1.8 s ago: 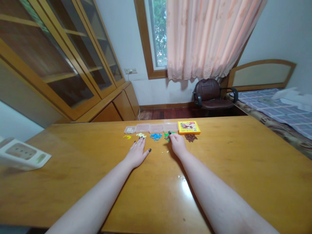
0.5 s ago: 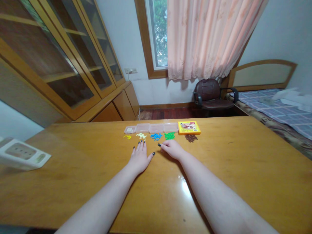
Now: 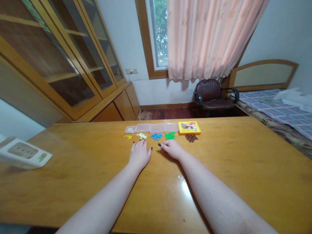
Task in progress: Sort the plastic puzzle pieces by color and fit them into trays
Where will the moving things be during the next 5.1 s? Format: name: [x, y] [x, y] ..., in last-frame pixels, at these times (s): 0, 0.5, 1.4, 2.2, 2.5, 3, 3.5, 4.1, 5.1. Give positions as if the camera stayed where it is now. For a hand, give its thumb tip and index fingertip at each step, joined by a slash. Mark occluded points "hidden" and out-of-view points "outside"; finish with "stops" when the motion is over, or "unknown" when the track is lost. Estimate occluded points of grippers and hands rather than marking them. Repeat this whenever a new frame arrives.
small clear plastic box: [130, 130] [130, 130] [128, 131] [136, 143] [148, 149] [167, 148] [170, 149] [167, 148] [164, 143]
bright yellow puzzle pieces: [128, 137] [128, 138] [129, 138] [136, 150] [143, 155] [153, 157] [164, 158] stops
left hand: [150, 148]/[147, 140] [136, 139]/[134, 134] [130, 141]/[126, 132] [137, 157]/[135, 143] [150, 163]/[147, 149] [174, 163]/[166, 148] [155, 140]/[158, 138] [163, 154]/[163, 143] [163, 148]/[162, 139]
right hand: [160, 145]/[163, 152] [159, 145]/[163, 152] [160, 145]/[163, 152] [161, 144]/[162, 151] [164, 140]/[164, 147] [172, 137]/[175, 144] [176, 143]/[175, 142] [170, 150]/[170, 143] [166, 149]/[165, 142]

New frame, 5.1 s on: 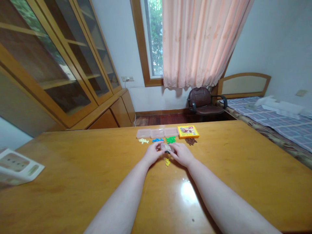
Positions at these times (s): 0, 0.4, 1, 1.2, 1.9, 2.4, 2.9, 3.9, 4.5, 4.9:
left hand: [167, 152]/[165, 143] [168, 153]/[165, 143] [167, 149]/[165, 143] [168, 151]/[166, 144] [169, 151]/[168, 146] [169, 152]/[167, 146] [168, 152]/[166, 143] [167, 153]/[170, 145] [165, 154]/[165, 151] [163, 153]/[163, 153]

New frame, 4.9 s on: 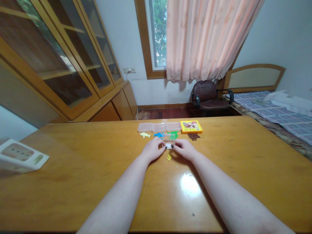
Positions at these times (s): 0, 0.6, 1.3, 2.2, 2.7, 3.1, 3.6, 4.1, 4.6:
left hand: [165, 147]/[165, 146] [166, 152]/[169, 152] [167, 153]/[169, 154] [166, 152]/[168, 152] [167, 160]/[166, 159] [167, 163]/[166, 161] [165, 160]/[165, 161] [164, 149]/[165, 148] [164, 156]/[166, 156]
right hand: [174, 146]/[175, 150] [173, 152]/[171, 154] [172, 147]/[172, 149] [175, 155]/[170, 156] [173, 155]/[170, 156] [173, 155]/[171, 156] [172, 149]/[172, 151] [172, 152]/[171, 154] [173, 155]/[169, 157]

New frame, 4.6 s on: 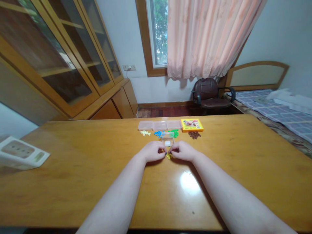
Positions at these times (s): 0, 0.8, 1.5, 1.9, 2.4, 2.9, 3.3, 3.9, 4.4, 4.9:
bright yellow puzzle pieces: [169, 156] [168, 156] [167, 154] [167, 155] [167, 155] [169, 152] stops
left hand: [164, 154]/[166, 154] [166, 153]/[167, 153] [166, 151]/[165, 152] [164, 144]/[165, 144] [164, 143]/[165, 143] [165, 148]/[166, 148] [166, 156]/[165, 156] [165, 144]/[166, 143] [167, 150]/[169, 150] [167, 150]/[168, 150]
right hand: [173, 153]/[169, 155] [170, 155]/[169, 156] [169, 152]/[167, 153] [170, 152]/[168, 153] [169, 153]/[167, 153] [172, 143]/[171, 144] [172, 148]/[172, 150] [172, 155]/[170, 155] [173, 145]/[173, 145] [173, 152]/[171, 150]

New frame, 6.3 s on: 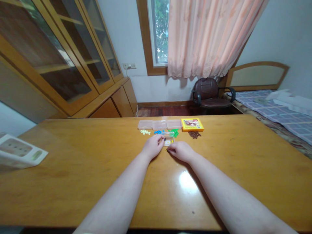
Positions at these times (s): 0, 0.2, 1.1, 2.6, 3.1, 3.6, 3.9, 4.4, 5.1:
left hand: [163, 141]/[164, 140] [163, 141]/[164, 141] [166, 149]/[165, 150] [160, 138]/[161, 138] [166, 145]/[161, 127] [163, 140]/[166, 136] [165, 141]/[166, 138] [162, 139]/[162, 131] [163, 142]/[164, 134]
right hand: [169, 151]/[167, 152] [169, 150]/[168, 151] [170, 149]/[170, 150] [172, 145]/[171, 145] [179, 135]/[176, 135] [175, 138]/[171, 136] [173, 140]/[172, 139] [172, 141]/[170, 136] [172, 143]/[170, 136]

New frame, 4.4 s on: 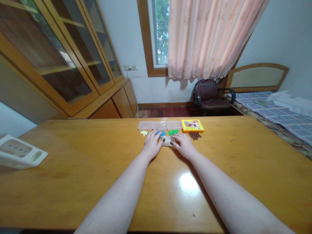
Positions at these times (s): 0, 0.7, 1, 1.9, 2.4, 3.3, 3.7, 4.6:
small clear plastic box: [168, 141] [168, 142] [168, 142] [135, 141] [122, 132] stops
larger clear plastic box: [146, 125] [146, 125] [146, 125] [146, 125] [146, 124] [148, 136] [155, 145] [174, 147]
pale cream puzzle pieces: [144, 133] [144, 133] [144, 133] [144, 133] [146, 132] [150, 144] [156, 153] [175, 162]
left hand: [163, 139]/[163, 132] [163, 142]/[164, 135] [163, 143]/[165, 135] [150, 148]/[139, 138] [145, 133]/[143, 124] [150, 150]/[147, 137] [156, 161]/[153, 145] [173, 154]/[168, 142]

